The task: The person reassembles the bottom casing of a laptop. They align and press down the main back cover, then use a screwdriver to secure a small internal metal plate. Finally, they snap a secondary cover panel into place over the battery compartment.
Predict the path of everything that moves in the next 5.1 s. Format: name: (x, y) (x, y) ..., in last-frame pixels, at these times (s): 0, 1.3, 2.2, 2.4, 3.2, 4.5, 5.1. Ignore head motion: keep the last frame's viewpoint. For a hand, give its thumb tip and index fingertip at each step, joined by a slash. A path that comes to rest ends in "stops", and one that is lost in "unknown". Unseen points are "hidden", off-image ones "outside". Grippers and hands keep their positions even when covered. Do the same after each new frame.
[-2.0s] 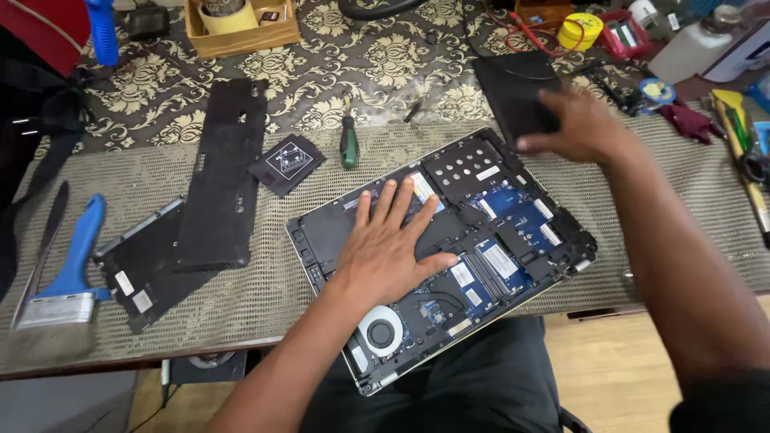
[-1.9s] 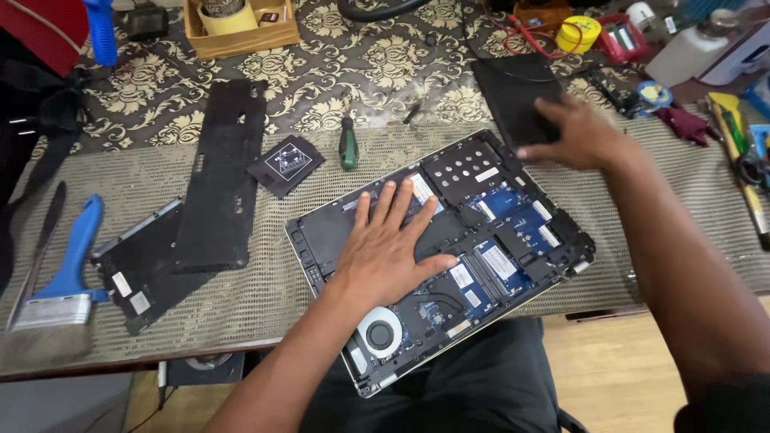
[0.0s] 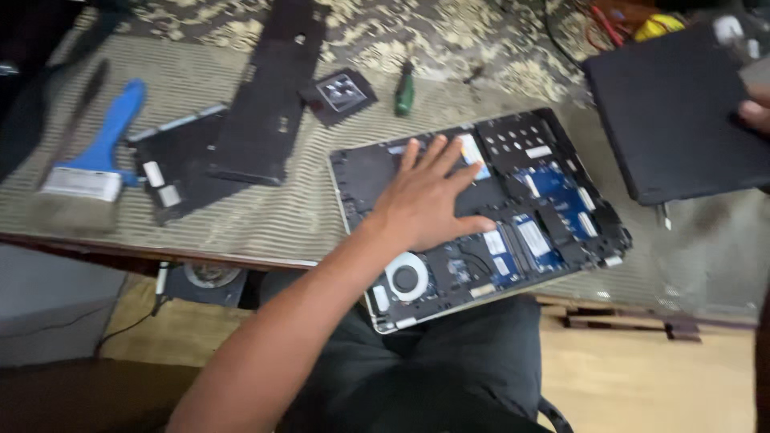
flat black rectangular laptop battery: (680, 111) (381, 107) (422, 167) (426, 175) (427, 183) (415, 190) (415, 180)
left hand: (494, 231)/(480, 170) (348, 144)/(304, 111) (424, 132)/(431, 106) (432, 140)/(436, 117) (390, 170)/(382, 141) (397, 226)/(381, 159) (362, 196)/(351, 161)
right hand: (737, 121)/(709, 111) (449, 99)/(434, 92) (480, 145)/(477, 113) (481, 146)/(480, 118) (459, 166)/(456, 121) (417, 190)/(420, 131) (419, 187)/(417, 133)

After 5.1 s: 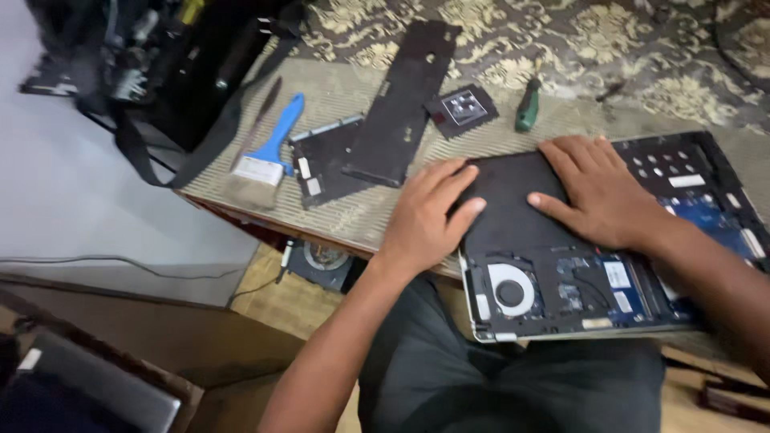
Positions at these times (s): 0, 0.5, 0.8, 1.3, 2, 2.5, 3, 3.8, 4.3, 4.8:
long black vented cover panel: (401, 102) (401, 102) (420, 84) (425, 103) (632, 293) (651, 295) (650, 289) (655, 291) (638, 294) (631, 287)
left hand: (478, 206)/(472, 173) (419, 163)/(378, 116) (409, 138)/(352, 77) (408, 168)/(379, 123) (529, 354)/(534, 252) (543, 354)/(565, 278) (554, 354)/(567, 284) (557, 361)/(582, 301) (571, 369)/(564, 286) (579, 361)/(571, 298)
right hand: (536, 206)/(540, 151) (532, 205)/(546, 148) (535, 205)/(553, 148) outside outside outside outside outside (758, 289)/(745, 240) outside/(757, 244)

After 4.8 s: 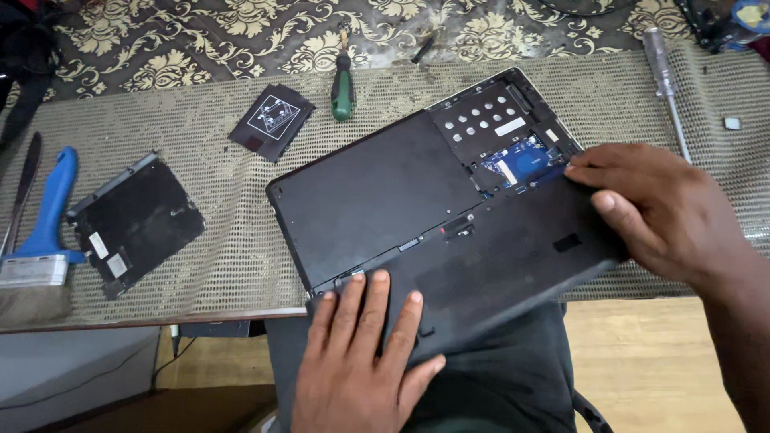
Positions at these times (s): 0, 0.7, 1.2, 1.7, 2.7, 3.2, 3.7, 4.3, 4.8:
long black vented cover panel: (475, 267) (489, 239) (495, 215) (477, 264) (465, 266) (422, 273) (459, 262) (461, 257) (440, 267)
left hand: (448, 367)/(419, 306) (430, 321)/(409, 268) (418, 296)/(408, 243) (426, 360)/(399, 269) (406, 392)/(353, 298) (389, 384)/(343, 344) (380, 396)/(347, 318) (395, 380)/(357, 294) (389, 374)/(371, 307)
right hand: (597, 203)/(573, 179) (587, 149)/(570, 176) (547, 142)/(585, 177) (543, 190)/(551, 175) (610, 203)/(577, 168) unknown

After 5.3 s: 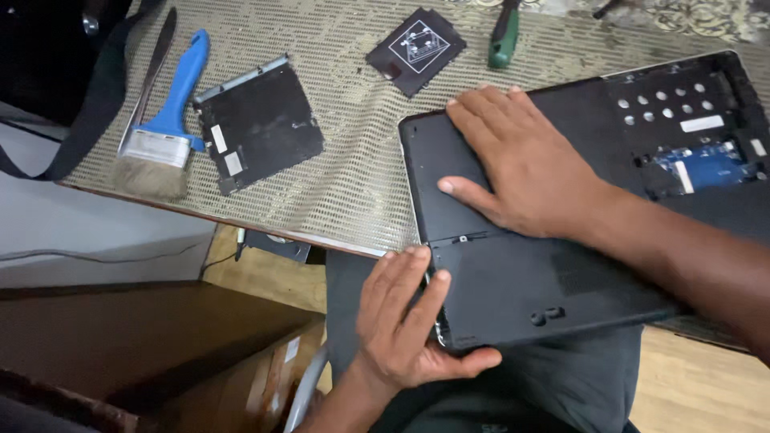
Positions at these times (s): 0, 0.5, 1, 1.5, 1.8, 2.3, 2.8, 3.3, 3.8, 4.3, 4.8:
long black vented cover panel: (620, 262) (611, 249) (657, 280) (705, 272) (721, 282) (721, 282) (721, 282) (677, 267) (690, 280) (646, 275) (627, 266)
left hand: (500, 365)/(445, 283) (483, 339)/(440, 253) (495, 339)/(469, 261) (597, 321)/(580, 220) (575, 317)/(559, 208) (570, 200)/(553, 123) (569, 200)/(550, 122) (655, 137)/(596, 71) (643, 144)/(596, 87) (656, 143)/(607, 74) (660, 150)/(637, 68)
right hand: (447, 194)/(450, 113) (442, 199)/(442, 110) (434, 194)/(449, 112) (481, 129)/(466, 91) (496, 131)/(468, 79) (761, 40)/outside (746, 198)/(708, 142) (728, 312)/(753, 199) outside outside (749, 325)/outside

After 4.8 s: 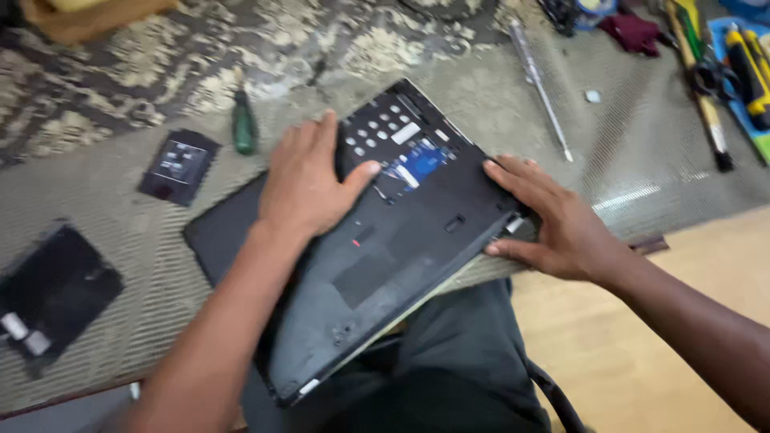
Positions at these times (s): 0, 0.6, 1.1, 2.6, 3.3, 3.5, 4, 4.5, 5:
small black plate with white diagram: (179, 167) (179, 167) (179, 167) (226, 126) (513, 54) (545, 43) (503, 41) (380, 131) (390, 131)
left hand: (376, 170)/(332, 122) (348, 152)/(321, 111) (93, 162)/(72, 141) (202, 129)/(182, 110) (495, 49)/(498, 24) (521, 28)/(533, 10) (509, 81)/(489, 23) (376, 161)/(364, 125) (389, 184)/(375, 136)
right hand: (492, 262)/(489, 172) (505, 233)/(503, 145) (324, 194)/(281, 126) (398, 91)/(373, 77) (539, 23)/(537, 13) (578, 3)/(586, 2) (516, 10)/outside (397, 102)/(386, 92) (405, 114)/(393, 97)

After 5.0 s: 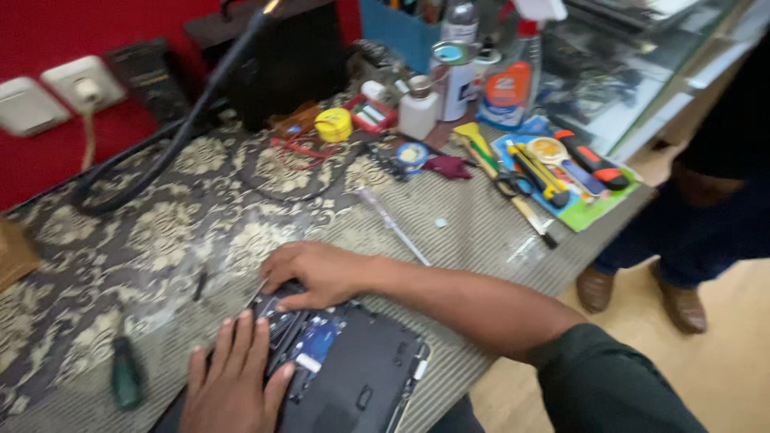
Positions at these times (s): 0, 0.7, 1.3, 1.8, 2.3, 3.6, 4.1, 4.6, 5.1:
small black plate with white diagram: (277, 322) (267, 314) (263, 321) (267, 330) (258, 333) (256, 331) (251, 341) stops
green-handled screwdriver: (125, 363) (125, 363) (125, 363) (125, 363) (125, 363) (104, 341) (100, 391) (166, 389) (176, 381)
left hand: (293, 371)/(267, 326) (287, 372)/(278, 331) (293, 372)/(270, 335) (238, 329)/(230, 321) (262, 378)/(240, 356) (157, 378)/(110, 359) outside/(22, 417) (136, 413)/(133, 393) (147, 408)/(145, 385)
right hand: (278, 316)/(265, 299) (284, 329)/(257, 298) (279, 330)/(245, 311) (279, 353)/(244, 321) (288, 342)/(239, 310) (283, 338)/(258, 326) (278, 357)/(260, 369) (286, 369)/(268, 369) (284, 371)/(270, 368)

